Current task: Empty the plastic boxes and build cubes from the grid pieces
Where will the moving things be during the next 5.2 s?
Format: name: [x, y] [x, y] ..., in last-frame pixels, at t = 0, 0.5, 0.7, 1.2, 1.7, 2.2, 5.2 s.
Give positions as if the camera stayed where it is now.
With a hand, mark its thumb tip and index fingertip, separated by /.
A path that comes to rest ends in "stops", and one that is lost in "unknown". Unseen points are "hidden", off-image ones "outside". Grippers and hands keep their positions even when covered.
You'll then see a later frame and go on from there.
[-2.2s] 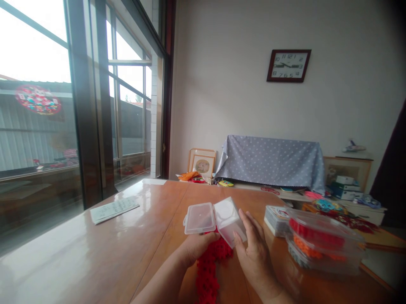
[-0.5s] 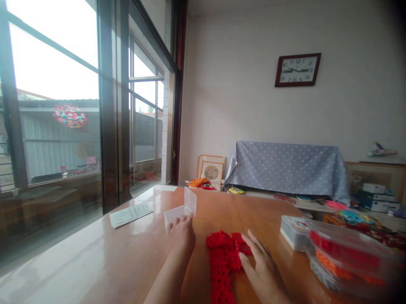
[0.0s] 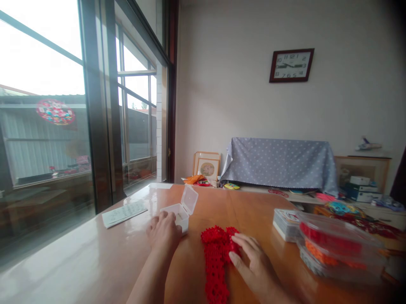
pile of red grid pieces: [218, 258] [219, 249] [213, 246] [200, 234] [190, 225] [201, 231] [212, 236]
left hand: [176, 227]/[176, 222] [184, 220]/[186, 217] [187, 220]/[189, 212] [195, 221]/[198, 210] [193, 223]/[192, 220] [194, 222]/[192, 222] [210, 234]/[211, 236]
right hand: [234, 257]/[231, 240] [216, 295]/[212, 257] [219, 276]/[217, 246] [226, 258]/[226, 241] [232, 252]/[231, 235] [226, 253]/[226, 238] [262, 215]/[265, 215]

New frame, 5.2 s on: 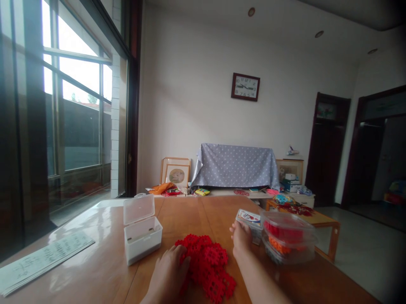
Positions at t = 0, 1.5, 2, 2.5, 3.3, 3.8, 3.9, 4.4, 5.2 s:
small plastic box with picture label: [249, 225] hidden [247, 224] [236, 228] [200, 236] [197, 237] [198, 237] [200, 238] [201, 240]
left hand: [185, 258]/[187, 260] [185, 260]/[187, 259] [185, 260]/[186, 259] [186, 258]/[188, 257] [196, 260]/[173, 224] [197, 258]/[179, 225] [197, 258]/[180, 226] [199, 259]/[183, 227] [198, 266]/[184, 230]

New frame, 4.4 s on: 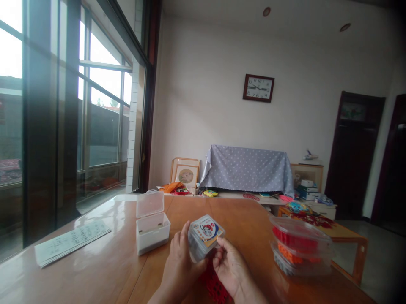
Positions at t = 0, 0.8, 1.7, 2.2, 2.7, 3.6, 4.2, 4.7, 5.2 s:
small plastic box with picture label: [206, 236] [206, 239] [199, 237] [201, 237] [201, 235] [184, 221] [202, 231] [202, 233] [191, 234]
pile of grey grid pieces: hidden [200, 248] [194, 240] [201, 243] [209, 265] [205, 262] stops
left hand: [203, 257]/[189, 224] [202, 263]/[190, 227] [201, 245]/[188, 234] [195, 255]/[185, 224] [194, 252]/[185, 220] [182, 230]/[164, 216] [189, 233]/[187, 222] unknown
right hand: [218, 237]/[221, 243] [220, 237]/[222, 236] [223, 236]/[222, 233] [225, 244]/[224, 241] [227, 241]/[226, 237] [225, 233]/[220, 234] [228, 229]/[222, 225] [225, 232]/[219, 228] [211, 248]/[214, 222]

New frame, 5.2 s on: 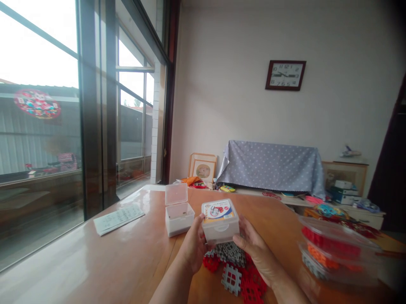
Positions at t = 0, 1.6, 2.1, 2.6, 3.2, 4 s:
small plastic box with picture label: [219, 221] hidden [211, 207] stops
pile of grey grid pieces: [229, 256] [229, 256] [229, 256] [229, 256] [229, 244] [232, 242]

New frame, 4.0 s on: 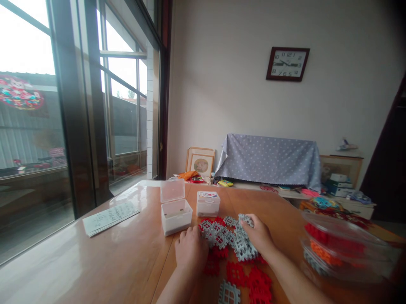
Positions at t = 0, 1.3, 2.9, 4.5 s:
clear lidded tub of red pieces: [339, 237] [339, 237] [241, 226] [234, 231]
pile of grey grid pieces: [232, 240] [239, 269] stops
left hand: [201, 242]/[201, 239] [213, 240]/[213, 229] [238, 256]/[214, 214] [238, 246]/[207, 211]
right hand: [243, 221]/[244, 218] [293, 233]/[294, 226] [242, 242]/[236, 240] [263, 228]/[262, 230]

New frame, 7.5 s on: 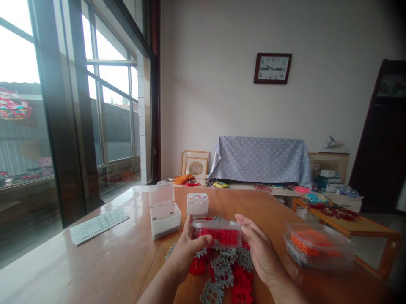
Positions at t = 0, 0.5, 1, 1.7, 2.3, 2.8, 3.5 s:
clear lidded tub of red pieces: [216, 234] [216, 232] [218, 231] [227, 230] [222, 234] [224, 233] [226, 234]
left hand: [208, 234]/[194, 211] [206, 230]/[196, 214] [208, 230]/[199, 215] [217, 234]/[211, 222] [219, 239]/[221, 241] [218, 239]/[220, 245] [215, 246]/[221, 235]
right hand: [245, 224]/[239, 216] [243, 226]/[237, 216] [243, 224]/[241, 213] [241, 226]/[228, 219] [232, 233]/[224, 224] [232, 233]/[225, 223] [230, 233]/[228, 220]

